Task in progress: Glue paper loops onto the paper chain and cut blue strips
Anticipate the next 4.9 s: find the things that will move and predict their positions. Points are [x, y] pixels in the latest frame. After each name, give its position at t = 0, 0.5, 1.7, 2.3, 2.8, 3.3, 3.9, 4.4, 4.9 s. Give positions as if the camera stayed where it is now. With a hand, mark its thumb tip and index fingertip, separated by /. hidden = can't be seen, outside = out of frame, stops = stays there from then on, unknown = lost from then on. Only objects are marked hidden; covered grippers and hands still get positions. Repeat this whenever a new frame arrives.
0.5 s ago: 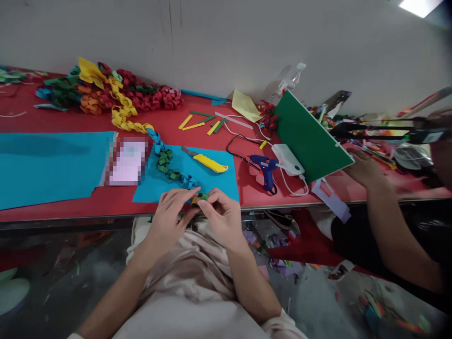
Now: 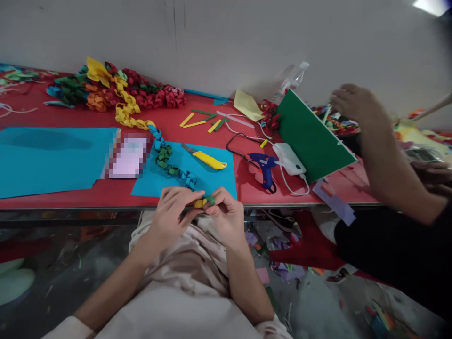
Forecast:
multicolored paper chain: [164, 156] [163, 156] [163, 157] [157, 144] [151, 139] [185, 139] [161, 156] stops
yellow paper strip: [214, 125] [214, 125] [214, 125] [214, 125] [224, 120] [238, 112] [197, 182] [205, 209] [205, 203]
left hand: [200, 206]/[206, 194] [193, 204]/[203, 195] [199, 201]/[200, 180] [181, 150]/[186, 140] [163, 152]/[158, 160] [179, 145]/[183, 145] [186, 178]/[195, 181] [199, 234]/[211, 238] [189, 220]/[199, 217]
right hand: [203, 206]/[208, 213] [195, 207]/[201, 213] [223, 193]/[224, 200] [204, 124]/[198, 130] [206, 130]/[205, 134] [240, 117]/[244, 111] [216, 197]/[213, 186] [215, 188]/[209, 182] [228, 193]/[210, 204]

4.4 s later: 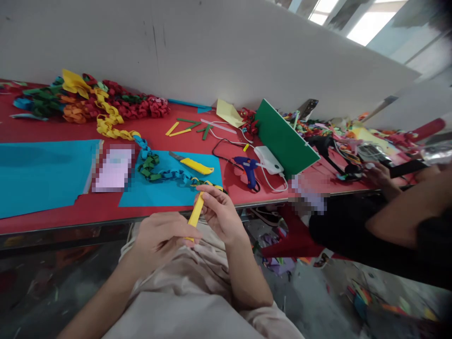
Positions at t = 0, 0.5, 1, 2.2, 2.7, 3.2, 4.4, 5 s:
yellow paper strip: [196, 213] [196, 207] [181, 209] [184, 205] [196, 234] [193, 237] [249, 198] [233, 195]
left hand: [191, 236]/[203, 239] [181, 225]/[190, 221] [171, 206]/[181, 202] [184, 213]/[192, 207] [206, 236]/[199, 249] [195, 232]/[190, 241] [221, 199]/[219, 187] [223, 195]/[224, 181]
right hand: [203, 192]/[198, 187] [215, 195]/[200, 207] [190, 222]/[189, 222] [187, 214]/[189, 216] [207, 223]/[197, 233] [196, 226]/[192, 228] [249, 200]/[245, 198] [235, 196]/[235, 194]

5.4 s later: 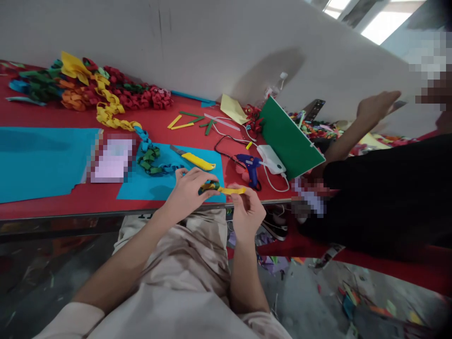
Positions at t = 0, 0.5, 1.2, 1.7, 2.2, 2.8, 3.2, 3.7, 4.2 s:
yellow paper strip: [231, 190] [225, 188] [209, 183] [209, 190] [182, 170] [178, 178] [186, 176] [177, 180] [174, 174]
left hand: [219, 191]/[216, 183] [216, 186]/[216, 179] [201, 181]/[205, 175] [203, 199]/[214, 186] [170, 174]/[169, 163] [179, 180]/[182, 172] [173, 181]/[178, 185] [173, 181]/[176, 172] [169, 174]/[168, 165]
right hand: [232, 192]/[231, 189] [231, 188]/[229, 187] [213, 188]/[211, 181] [210, 183]/[204, 182] [219, 163]/[213, 157] [186, 186]/[190, 191] [187, 186]/[194, 196] [206, 180]/[203, 176] [242, 168]/[244, 170]

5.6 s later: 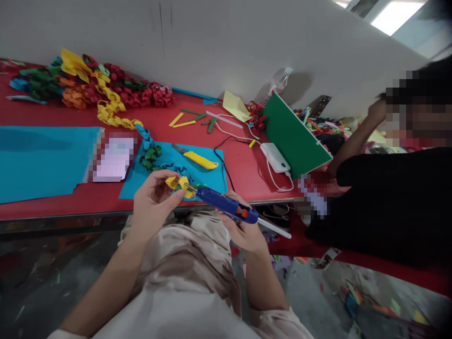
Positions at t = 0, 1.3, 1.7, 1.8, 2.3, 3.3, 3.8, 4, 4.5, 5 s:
blue hot glue gun: [226, 203] [227, 203] [226, 202] [227, 202] [228, 203] [232, 205] [247, 194] [252, 190] [250, 171] [252, 172]

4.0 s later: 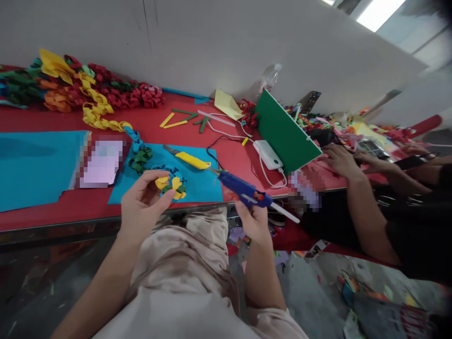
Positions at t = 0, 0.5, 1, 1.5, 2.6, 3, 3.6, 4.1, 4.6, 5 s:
yellow paper strip: [168, 182] [159, 181] [163, 187] [166, 181] [172, 190] [176, 186] [167, 199] [179, 197] [186, 194] [187, 194]
blue hot glue gun: [244, 189] [243, 169] stops
left hand: [174, 189]/[168, 175] [168, 189]/[160, 175] [172, 191]/[168, 177] [163, 186]/[165, 174] [171, 190]/[167, 188] [171, 192]/[158, 192] [169, 201]/[175, 191] [171, 200]/[183, 192] [177, 199]/[186, 189] [179, 201]/[183, 190]
right hand: [236, 199]/[230, 190] [241, 176]/[246, 170] [179, 200]/[178, 194] [179, 193]/[173, 188] [186, 194]/[177, 195] [180, 193]/[181, 196] [166, 206]/[173, 206] [167, 203]/[180, 206] [173, 199]/[186, 205] [178, 196]/[189, 205]

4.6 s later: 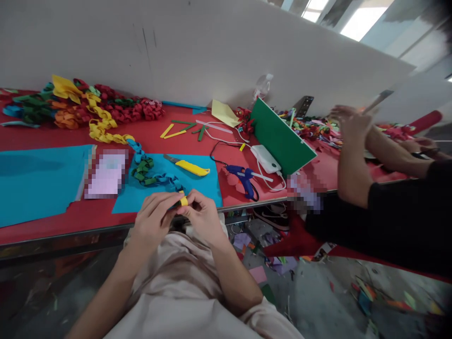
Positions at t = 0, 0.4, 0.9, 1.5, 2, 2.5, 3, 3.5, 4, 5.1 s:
yellow paper strip: [184, 201] [186, 201] [176, 197] [152, 196] [177, 190] [194, 185] [196, 184] [188, 181] stops
green paper strip: [201, 134] [201, 134] [201, 134] [201, 134] [195, 140] [190, 145] [186, 149] [147, 146] [133, 204] [162, 222]
left hand: [177, 206]/[185, 196] [179, 208]/[182, 197] [173, 203]/[177, 201] [158, 202]/[162, 205] unknown
right hand: [173, 206]/[186, 212] [177, 203]/[189, 212] [178, 203]/[174, 210] [185, 203]/[174, 204] [197, 135]/[196, 134] unknown

